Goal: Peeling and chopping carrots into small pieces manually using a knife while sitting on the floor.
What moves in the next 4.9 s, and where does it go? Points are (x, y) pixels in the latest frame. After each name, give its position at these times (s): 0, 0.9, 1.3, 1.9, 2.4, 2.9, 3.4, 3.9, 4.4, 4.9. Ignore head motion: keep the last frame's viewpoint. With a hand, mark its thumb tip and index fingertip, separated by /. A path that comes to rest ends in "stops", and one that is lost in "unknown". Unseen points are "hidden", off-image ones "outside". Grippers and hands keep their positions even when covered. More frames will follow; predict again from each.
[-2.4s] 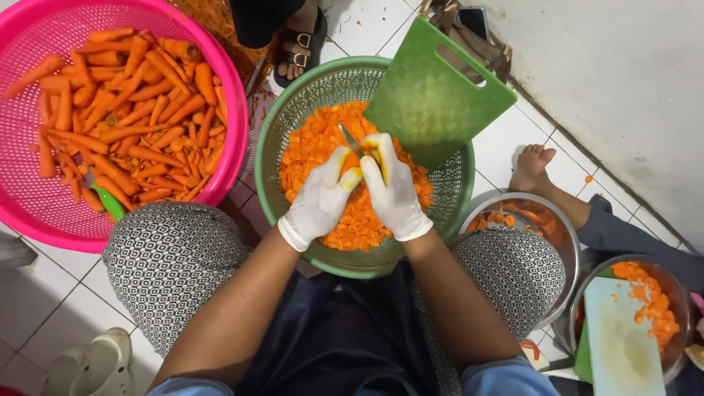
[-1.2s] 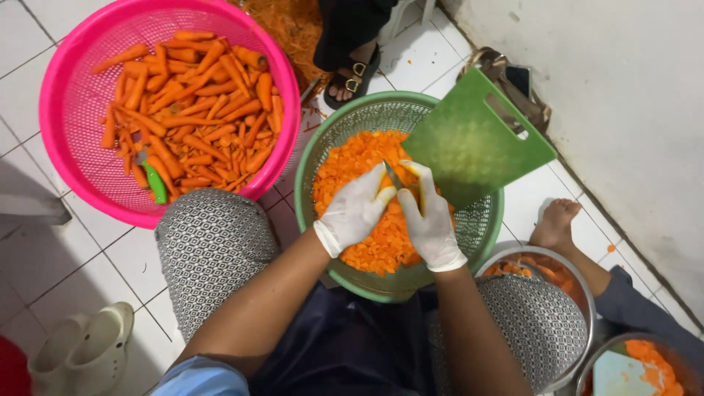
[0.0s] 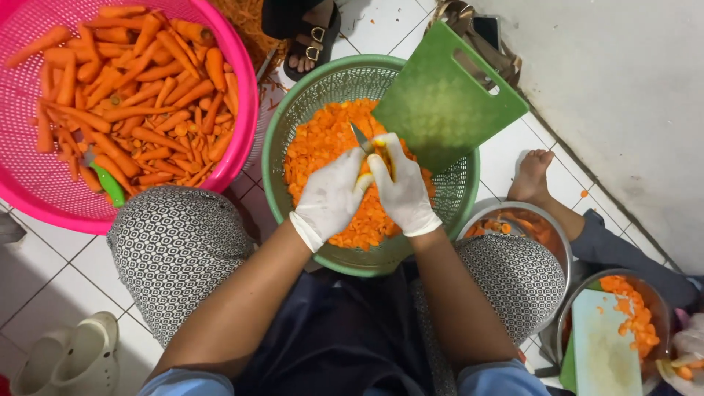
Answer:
knife with pink handle: (364, 142) (362, 155) (374, 134) (364, 152) (361, 155) (362, 150) (373, 140) (361, 155) (364, 143) (363, 158)
peeled carrot piece: (365, 165) (358, 166) (374, 170) (355, 161) (349, 160) (360, 163) (358, 158) (359, 153) (369, 167) (353, 164)
left hand: (373, 174)/(366, 149) (360, 161)/(363, 166) (380, 178)/(378, 155) (371, 165)/(361, 149) (366, 162)/(359, 157) (368, 171)/(359, 152) (369, 171)/(351, 152) (361, 162)/(358, 168) (375, 180)/(370, 161) (368, 172)/(365, 170)

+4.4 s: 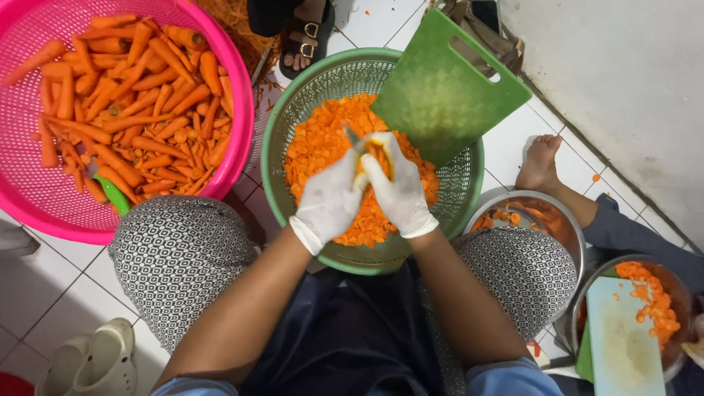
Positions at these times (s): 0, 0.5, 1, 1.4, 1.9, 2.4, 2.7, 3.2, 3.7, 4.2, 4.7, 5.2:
knife with pink handle: (355, 142) (354, 157) (354, 153) (352, 154) (368, 131) (352, 153) (359, 135) (351, 148) (349, 152) (363, 138) (353, 155) (371, 127)
peeled carrot piece: (362, 166) (346, 164) (354, 162) (351, 158) (373, 172) (355, 152) (365, 167) (352, 156) (351, 159) (365, 169) (351, 162) (373, 164)
left hand: (369, 179)/(364, 159) (361, 171)/(359, 169) (363, 169)/(363, 162) (356, 164)/(358, 164) (372, 180)/(366, 166) (356, 165)/(360, 165) (371, 174)/(365, 161) (359, 163)/(357, 158) (353, 163)/(354, 158) (369, 178)/(365, 159) (355, 162)/(364, 168) (371, 175)/(368, 162)
right hand: (370, 157)/(366, 142) (361, 170)/(358, 128) (361, 167)/(361, 138) (362, 167)/(359, 129) (372, 150)/(371, 141) (359, 167)/(356, 124) (366, 157)/(365, 142) (358, 162)/(360, 128) (358, 168)/(359, 123) (370, 155)/(372, 139) (360, 168)/(367, 119) (374, 149)/(374, 138)

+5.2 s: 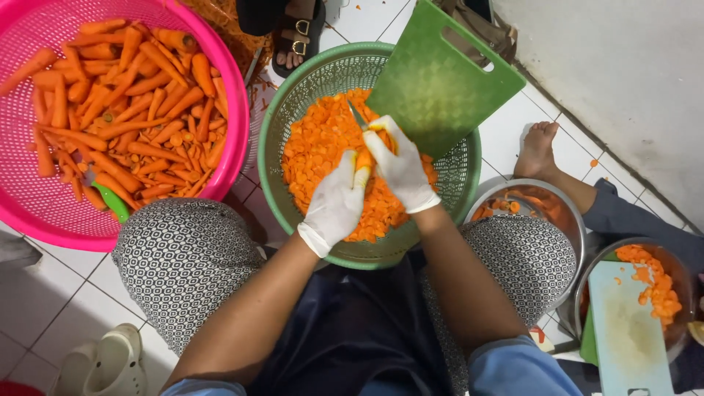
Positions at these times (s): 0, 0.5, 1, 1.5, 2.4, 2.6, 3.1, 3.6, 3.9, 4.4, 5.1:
knife with pink handle: (361, 121) (348, 134) (340, 147) (367, 124) (336, 146) (340, 142) (350, 129) (340, 146) (348, 130) (354, 130) (341, 146)
peeled carrot piece: (364, 158) (354, 158) (347, 151) (347, 144) (341, 142) (343, 149) (353, 159) (345, 148) (348, 154) (356, 157) (345, 153)
left hand: (363, 169)/(359, 156) (359, 168)/(353, 151) (348, 164)/(347, 146) (353, 161)/(340, 141) (341, 154)/(348, 153) (347, 158)/(353, 153) (356, 166)/(358, 166) (350, 157)/(355, 156) (355, 164)/(358, 168) (359, 163)/(363, 178) (354, 158)/(360, 176)
right hand: (364, 143)/(365, 132) (355, 152)/(358, 136) (347, 163)/(351, 122) (376, 129)/(382, 132) (346, 165)/(349, 118) (349, 160)/(350, 125) (355, 149)/(361, 139) (353, 161)/(352, 127) (359, 150)/(356, 131) (360, 152)/(361, 140) (352, 162)/(353, 132)

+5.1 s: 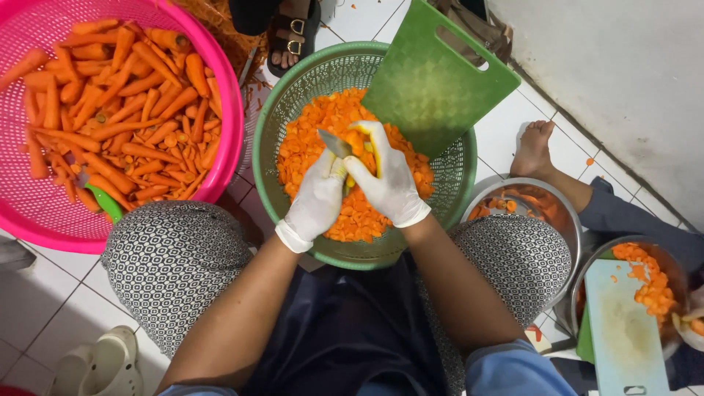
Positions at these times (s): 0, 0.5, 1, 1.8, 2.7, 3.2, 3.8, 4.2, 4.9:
knife with pink handle: (338, 146) (340, 150) (347, 134) (340, 145) (341, 141) (374, 137) (355, 141) (349, 140) (348, 140)
peeled carrot piece: (342, 153) (341, 144) (349, 157) (339, 144) (347, 152) (348, 153) (340, 140) (327, 134) (318, 131)
left hand: (351, 158)/(357, 176) (341, 157)/(348, 159) (356, 168)/(355, 156) (340, 154)/(343, 142) (351, 160)/(359, 157) (355, 162)/(344, 156) (349, 151)/(350, 140) (336, 144)/(344, 139) (326, 141)/(335, 136)
right hand: (349, 162)/(350, 132) (349, 167)/(349, 114) (355, 152)/(358, 134) (351, 163)/(349, 119) (352, 158)/(349, 139) (381, 144)/(389, 138) (371, 153)/(367, 124) (379, 146)/(367, 121) (375, 137)/(370, 118)

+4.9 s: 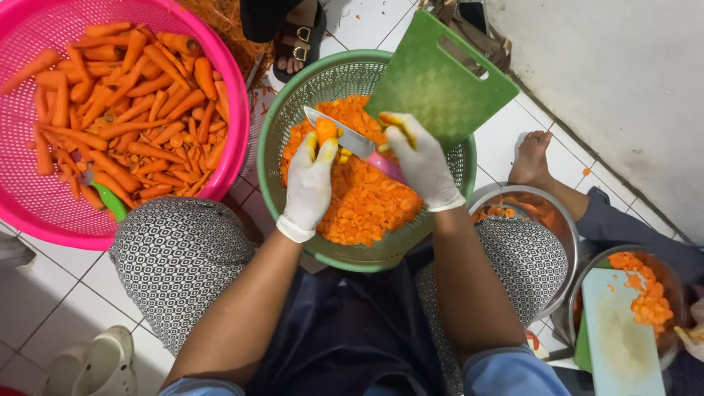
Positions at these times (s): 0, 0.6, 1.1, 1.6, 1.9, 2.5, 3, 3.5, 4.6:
knife with pink handle: (355, 142) (277, 130) (264, 129) (271, 133) (279, 137) (276, 121) (299, 142) (308, 122) (346, 159)
peeled carrot piece: (326, 132) (236, 115) (228, 115) (237, 113) (253, 125) (264, 132) (275, 132) (286, 118) (326, 139)
left hand: (334, 142)/(342, 138) (251, 125)/(254, 105) (241, 126)/(247, 112) (252, 120)/(245, 107) (260, 126)/(260, 113) (279, 129)/(281, 117) (283, 139)/(289, 122) (297, 143)/(296, 128) (336, 148)/(332, 136)
right hand: (382, 139)/(377, 120) (386, 134)/(380, 133) (353, 166)/(355, 162) (348, 167)/(353, 160) (363, 128)/(366, 124) (294, 141)/(283, 94) (532, 138)/(526, 133) (396, 177)/(383, 160) (346, 158)/(336, 146)

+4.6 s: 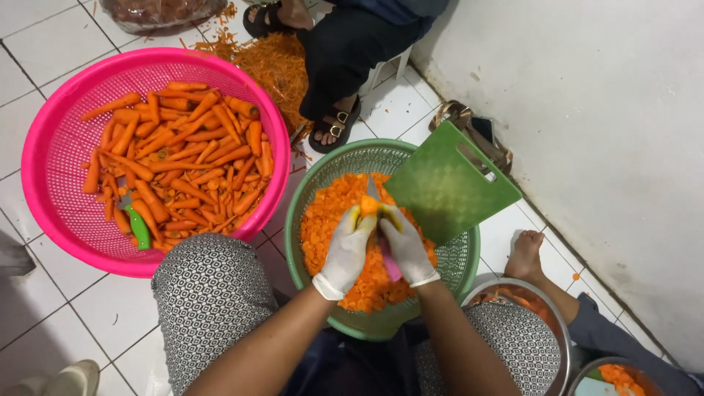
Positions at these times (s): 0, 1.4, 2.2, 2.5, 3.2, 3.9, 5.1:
knife with pink handle: (380, 225) (375, 221) (391, 197) (378, 216) (374, 206) (375, 205) (382, 204)
peeled carrot piece: (368, 207) (375, 213) (387, 222) (379, 213) (378, 218) (377, 219) (385, 220)
left hand: (378, 215)/(372, 205) (377, 220)/(379, 221) (386, 231)/(389, 234) (380, 220)/(382, 223) (384, 231)/(383, 217) (382, 231)/(378, 219) (390, 233)/(390, 221)
right hand: (380, 225)/(372, 214) (382, 237)/(384, 197) (397, 217)/(394, 206) (385, 234)/(391, 193) (383, 223)/(387, 204) (382, 223)/(389, 208) (388, 221)/(389, 209)

